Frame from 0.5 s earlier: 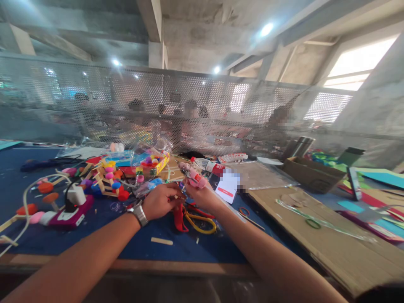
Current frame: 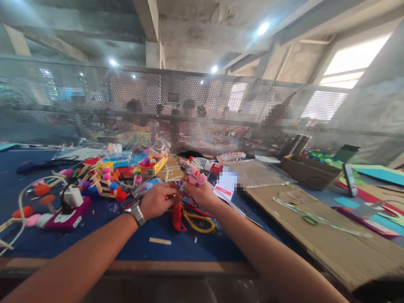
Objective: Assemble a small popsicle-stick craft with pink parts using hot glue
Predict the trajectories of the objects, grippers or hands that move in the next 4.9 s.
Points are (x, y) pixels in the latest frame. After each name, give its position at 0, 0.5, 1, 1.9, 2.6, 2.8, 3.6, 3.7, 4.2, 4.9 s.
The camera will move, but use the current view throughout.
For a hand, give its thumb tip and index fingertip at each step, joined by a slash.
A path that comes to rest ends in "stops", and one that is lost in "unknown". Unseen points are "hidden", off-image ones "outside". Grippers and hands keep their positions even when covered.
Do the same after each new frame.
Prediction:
pink hot glue gun: (194, 175) (196, 174) (198, 173) (197, 176) (193, 179) (192, 180) (190, 182) (190, 182) (194, 178) (195, 176)
small popsicle-stick craft with pom-poms: (179, 190) (180, 189) (179, 190) (179, 190) (176, 193) (175, 194) (173, 195) stops
left hand: (181, 198)/(184, 200) (181, 199)/(184, 201) (180, 196)/(184, 198) (181, 197)/(184, 198) (182, 194)/(181, 195) (181, 194)/(180, 196) (182, 191)/(177, 194) (182, 190)/(177, 192) (179, 183)/(176, 183) (170, 174)/(166, 177)
right hand: (181, 182)/(184, 184) (184, 180)/(188, 181) (183, 182)/(189, 180) (182, 182)/(188, 183) (179, 191)/(185, 190) (179, 192)/(183, 190) (179, 189)/(182, 190) (179, 188)/(183, 188) (181, 184)/(186, 185) (183, 181)/(187, 182)

